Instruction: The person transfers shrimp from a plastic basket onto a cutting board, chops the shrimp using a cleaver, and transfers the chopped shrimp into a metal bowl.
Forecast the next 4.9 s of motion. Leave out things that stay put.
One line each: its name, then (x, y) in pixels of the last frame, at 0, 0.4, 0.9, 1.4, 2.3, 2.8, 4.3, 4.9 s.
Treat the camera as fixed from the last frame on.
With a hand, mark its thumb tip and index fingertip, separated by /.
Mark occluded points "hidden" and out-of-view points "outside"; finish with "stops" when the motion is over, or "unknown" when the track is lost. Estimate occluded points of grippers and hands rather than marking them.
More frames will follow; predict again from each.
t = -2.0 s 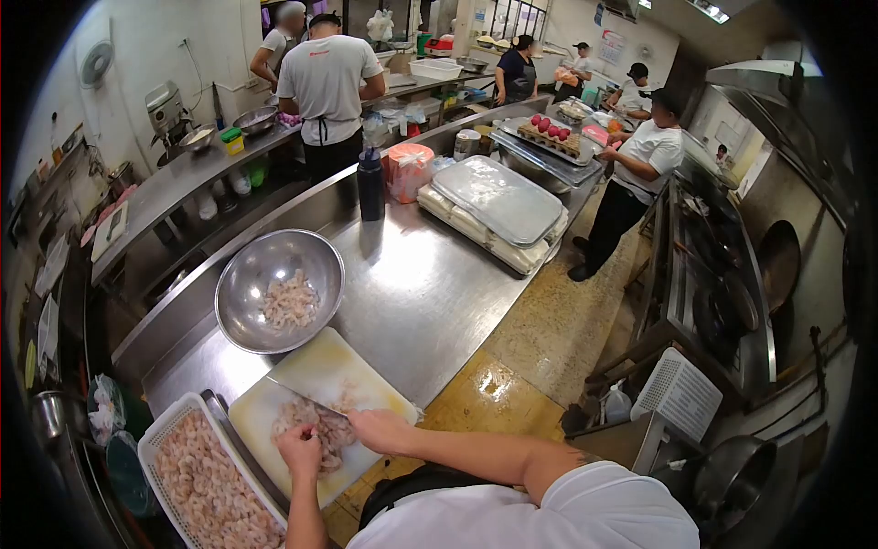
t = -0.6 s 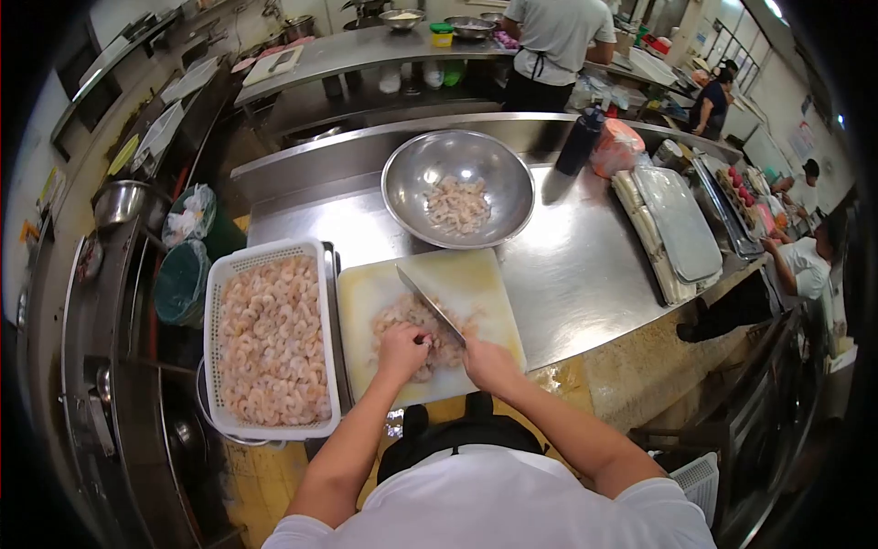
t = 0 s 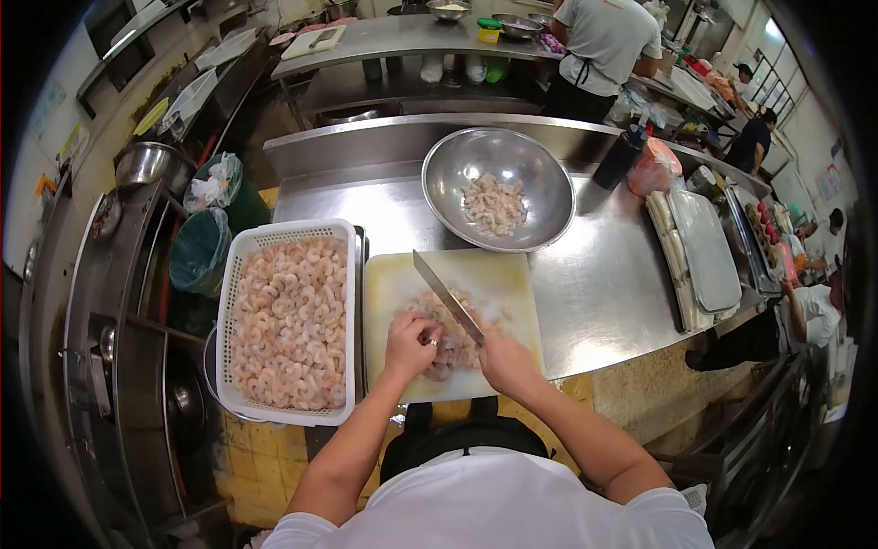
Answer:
steel cleaver: (453, 303) (451, 307) (449, 307) (439, 316) (434, 313) (425, 307) (438, 314) (426, 314)
left hand: (437, 333)/(433, 328) (425, 335)/(414, 320) (413, 339)/(396, 319) (420, 340)/(410, 323) (426, 337)/(427, 334) (425, 335)/(425, 330) (422, 329)/(420, 328) (418, 325)/(418, 322)
right hand: (483, 349)/(489, 345) (482, 355)/(489, 351) (477, 354)/(484, 351) (473, 364)/(479, 361) (472, 358)/(474, 354) (456, 354)/(464, 348) (469, 358)/(485, 361) (458, 355)/(473, 358)

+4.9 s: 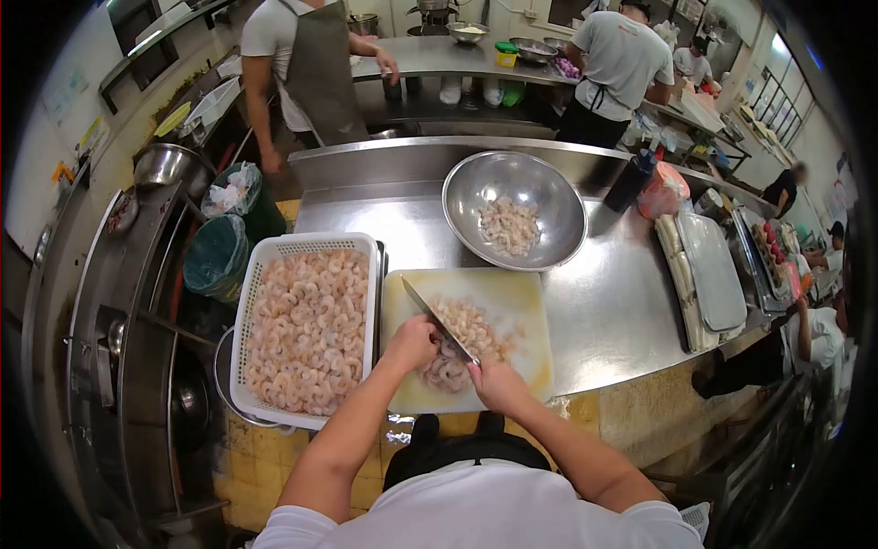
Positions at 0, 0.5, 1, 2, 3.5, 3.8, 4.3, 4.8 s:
steel cleaver: (443, 327) (450, 321) (440, 324) (473, 326) (461, 319) (483, 313) (496, 296) (483, 316)
left hand: (434, 337)/(434, 335) (436, 344)/(431, 341) (437, 354)/(432, 347) (435, 346)/(419, 333) (440, 355)/(426, 339) (439, 356)/(427, 340) (447, 354)/(432, 338) (448, 347)/(440, 334)
right hand: (473, 366)/(487, 370) (478, 362)/(492, 365) (465, 360)/(475, 356) (516, 365)/(516, 361) (490, 358)/(496, 359) (511, 352)/(517, 353) (527, 326)/(532, 325) (515, 349)/(521, 349)

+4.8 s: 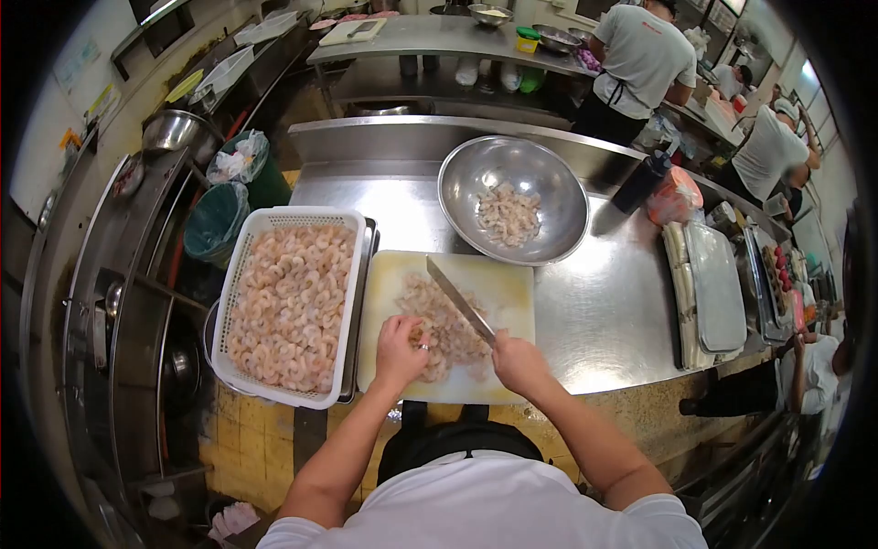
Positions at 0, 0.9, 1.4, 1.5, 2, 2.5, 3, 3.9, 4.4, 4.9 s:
steel cleaver: (465, 307) (444, 300) (469, 325) (466, 339) (447, 315) (435, 317) (425, 322) (423, 313) (423, 307) (439, 316)
left hand: (426, 336)/(419, 322) (418, 339)/(413, 327) (423, 344)/(419, 332) (420, 341)/(415, 330) (420, 340)/(413, 327) (420, 333)/(418, 327) (406, 331)/(399, 322) (412, 339)/(396, 329) (407, 339)/(394, 328) (418, 333)/(409, 320)
right hand: (495, 346)/(502, 347) (468, 337)/(476, 336) (492, 370)/(498, 373) (491, 382)/(497, 384) (472, 363)/(477, 365) (464, 361)/(471, 361) (454, 367)/(463, 367) (452, 355)/(460, 356) (450, 347)/(459, 347) (465, 363)/(474, 363)

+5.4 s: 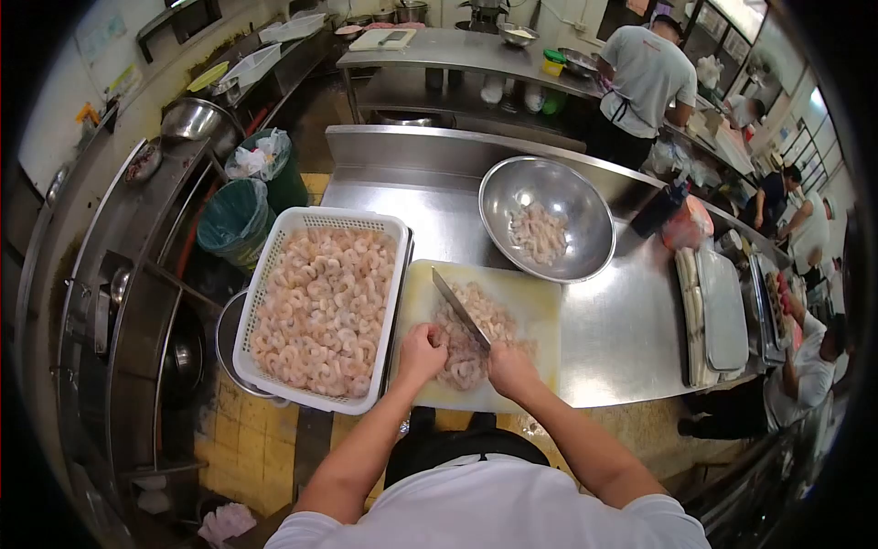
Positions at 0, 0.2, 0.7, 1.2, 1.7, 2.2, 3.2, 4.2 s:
steel cleaver: (465, 314) (467, 313) (469, 326) (493, 304) (471, 338) (467, 326) (468, 342) (477, 324)
left hand: (443, 341)/(434, 329) (438, 342)/(432, 332) (436, 338)/(433, 334) (445, 342)/(441, 332) (464, 372)/(466, 363) (459, 363)/(461, 360) (449, 359)/(438, 346) (467, 381)/(452, 354)
right hand: (492, 354)/(498, 354) (498, 359)/(503, 357) (498, 365)/(505, 366) (514, 346)/(521, 348) (493, 380)/(499, 381) (492, 374)/(498, 373) (490, 384)/(496, 383) (495, 369)/(503, 369)

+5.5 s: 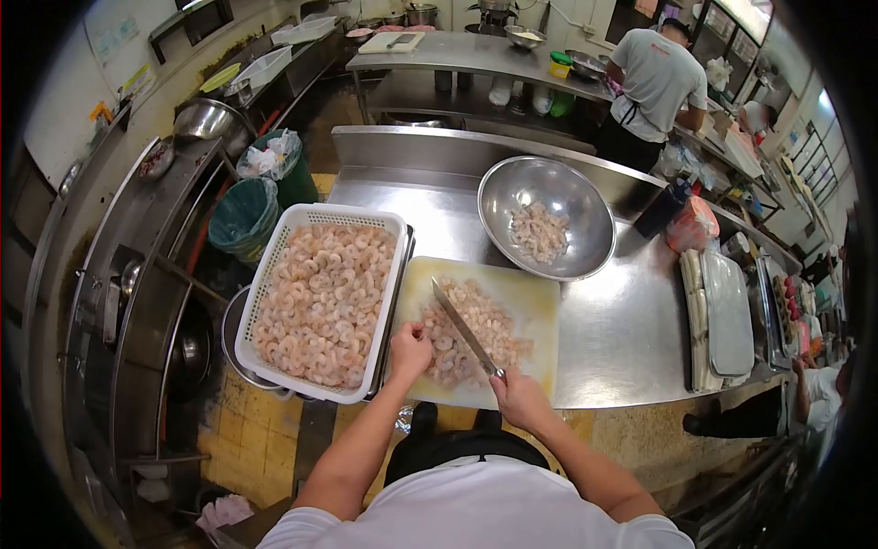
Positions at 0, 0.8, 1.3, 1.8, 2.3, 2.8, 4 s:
steel cleaver: (468, 334) (465, 326) (477, 324) (468, 316) (464, 324) (453, 328) (484, 324)
left hand: (424, 334)/(420, 329) (438, 369)/(423, 354) (452, 359)/(437, 347) (444, 349)/(432, 339) (432, 352)/(422, 342) (432, 352)/(424, 343) (472, 379)/(453, 353)
right hand: (492, 381)/(507, 383) (488, 383)/(503, 387) (497, 374)/(510, 378) (489, 372)/(504, 375) (485, 374)/(498, 378) (473, 385)/(487, 390) (505, 375)/(518, 380)

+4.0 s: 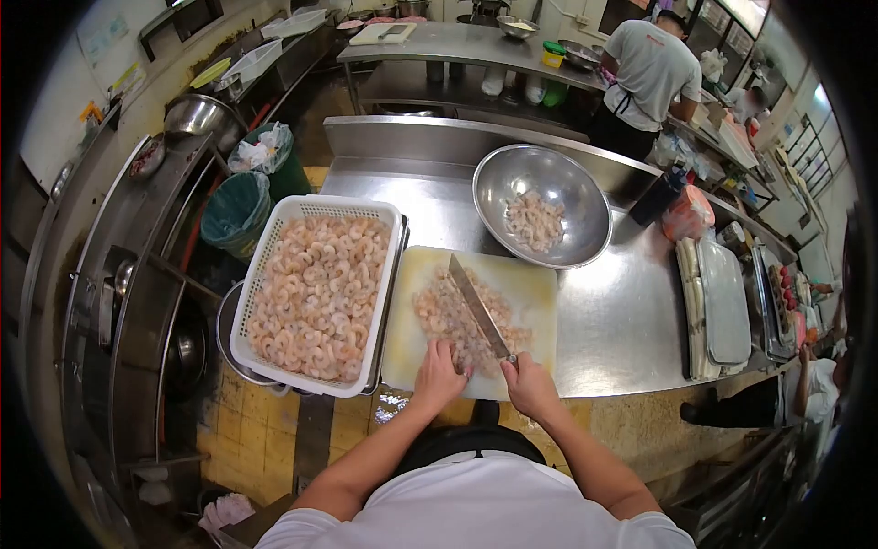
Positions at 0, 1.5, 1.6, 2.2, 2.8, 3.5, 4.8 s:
steel cleaver: (481, 313) (466, 312) (466, 320) (475, 303) (458, 316) (458, 325) (449, 317)
left hand: (471, 369)/(450, 344) (447, 358)/(443, 356) (452, 359)/(445, 358) (453, 353)/(442, 351) (448, 374)/(441, 368) (449, 377)/(440, 365) (429, 358)/(418, 344)
right hand: (504, 364)/(518, 370) (480, 373)/(494, 379) (484, 373)/(498, 378) (497, 361)/(510, 365) (477, 373)/(490, 376) (474, 379)/(487, 384) (461, 376)/(475, 381)

